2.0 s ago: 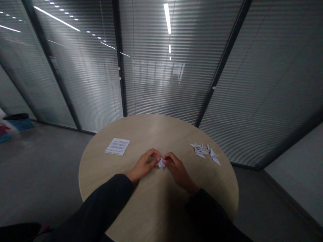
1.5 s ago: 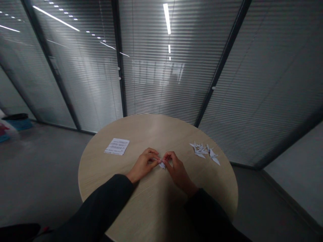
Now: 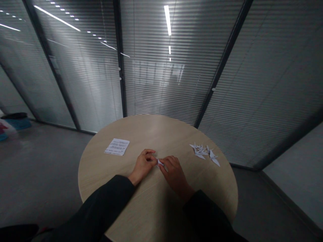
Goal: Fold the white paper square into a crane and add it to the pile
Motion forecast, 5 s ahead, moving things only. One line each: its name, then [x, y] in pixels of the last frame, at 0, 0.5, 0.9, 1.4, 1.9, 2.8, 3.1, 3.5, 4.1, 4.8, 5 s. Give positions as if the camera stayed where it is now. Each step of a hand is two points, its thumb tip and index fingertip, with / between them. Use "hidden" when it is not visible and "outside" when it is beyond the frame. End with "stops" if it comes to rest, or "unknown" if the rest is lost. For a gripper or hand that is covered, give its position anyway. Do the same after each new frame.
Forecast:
left hand: [155, 160]/[157, 163] [159, 159]/[161, 162] [159, 161]/[159, 159] [160, 158]/[159, 159] [160, 155]/[160, 159] [164, 162]/[161, 164] stops
right hand: [159, 164]/[157, 162] [163, 162]/[159, 162] [164, 161]/[163, 153] [163, 160]/[164, 155] [163, 161]/[165, 156] [165, 159]/[165, 155] [163, 160]/[161, 160] [164, 160]/[162, 160] [165, 163]/[163, 163] stops

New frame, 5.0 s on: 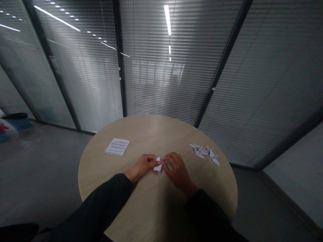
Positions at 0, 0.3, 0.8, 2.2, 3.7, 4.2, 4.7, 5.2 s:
white paper crane: [158, 165] [158, 162] [159, 160] [161, 161] [158, 160] [157, 159] [155, 158] [157, 161]
left hand: [164, 162]/[160, 167] [163, 159]/[161, 163] [162, 157]/[160, 160] [160, 161]/[163, 161] [161, 157]/[159, 161] [161, 157]/[159, 159] [159, 154]/[157, 158] [161, 158]/[159, 160]

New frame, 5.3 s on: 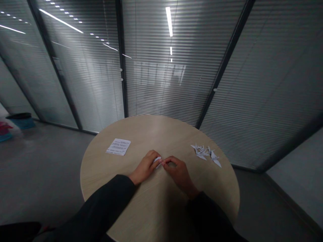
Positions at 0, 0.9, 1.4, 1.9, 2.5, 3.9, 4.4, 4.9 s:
white paper crane: [158, 161] [158, 163] [161, 158] [161, 157] [161, 158] [162, 159] [162, 158] [163, 153]
left hand: [162, 160]/[161, 162] [161, 160]/[161, 164] [162, 156]/[162, 158] [161, 156]/[162, 157] [161, 155]/[162, 157] [163, 161]/[163, 157] [161, 156]/[162, 155] [157, 150]/[155, 152]
right hand: [163, 162]/[163, 165] [161, 164]/[162, 168] [166, 159]/[165, 163] [167, 159]/[167, 156] [169, 156]/[168, 155] [165, 159]/[164, 159] [165, 158]/[164, 157] [171, 153]/[171, 154]

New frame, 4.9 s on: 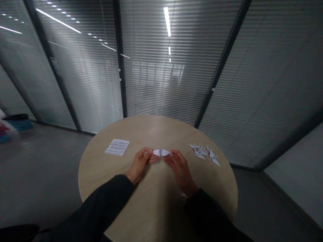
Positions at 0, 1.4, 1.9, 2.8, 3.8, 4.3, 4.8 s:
white paper crane: [161, 153] [161, 156] [162, 156] [161, 155] [161, 156] [160, 155] [163, 163]
left hand: [155, 150]/[154, 152] [157, 154]/[155, 153] [156, 154]/[155, 152] [152, 154]/[151, 152] [160, 159]/[157, 155] [156, 156]/[156, 158] [161, 159]/[159, 162]
right hand: [170, 153]/[169, 154] [167, 157]/[165, 156] [168, 157]/[166, 156] [169, 155]/[167, 154] [167, 155]/[166, 154] [166, 156]/[164, 154] [162, 161]/[161, 161]

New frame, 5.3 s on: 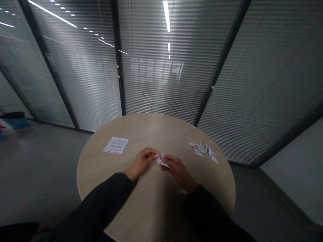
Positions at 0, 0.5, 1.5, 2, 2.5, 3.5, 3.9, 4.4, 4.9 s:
white paper crane: [162, 161] [161, 164] [163, 163] [163, 164] [157, 160] [158, 169] [158, 169] [158, 168] [158, 165]
left hand: [159, 155]/[158, 156] [159, 154]/[157, 158] [160, 156]/[159, 159] [161, 157]/[160, 158] [156, 152]/[154, 156] [163, 167]/[158, 161] [164, 167]/[159, 163] [164, 164]/[161, 165] [163, 160]/[160, 161]

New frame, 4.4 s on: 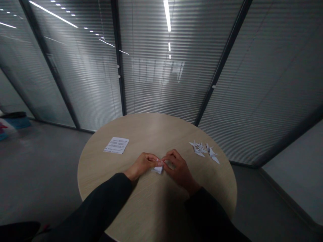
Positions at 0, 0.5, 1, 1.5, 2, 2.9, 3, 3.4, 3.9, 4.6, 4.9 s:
white paper crane: [158, 168] [158, 165] [157, 161] [157, 163] [158, 164] [158, 164] [158, 165] [158, 164] [159, 162] [161, 161] [163, 158]
left hand: [165, 164]/[162, 165] [164, 160]/[161, 161] [161, 155]/[160, 158] [160, 156]/[160, 160] [161, 157]/[160, 161] [160, 154]/[159, 162] [160, 156]/[160, 161] [158, 153]/[160, 146] [161, 156]/[159, 159] [163, 164]/[162, 153] [162, 163]/[160, 151]
right hand: [164, 162]/[161, 162] [165, 161]/[162, 162] [165, 157]/[163, 158] [163, 158]/[161, 161] [163, 159]/[161, 163] [161, 159]/[162, 160] [160, 160]/[161, 162] [162, 160]/[163, 163] [163, 159]/[164, 163] [166, 154]/[167, 156] [168, 154]/[168, 158]

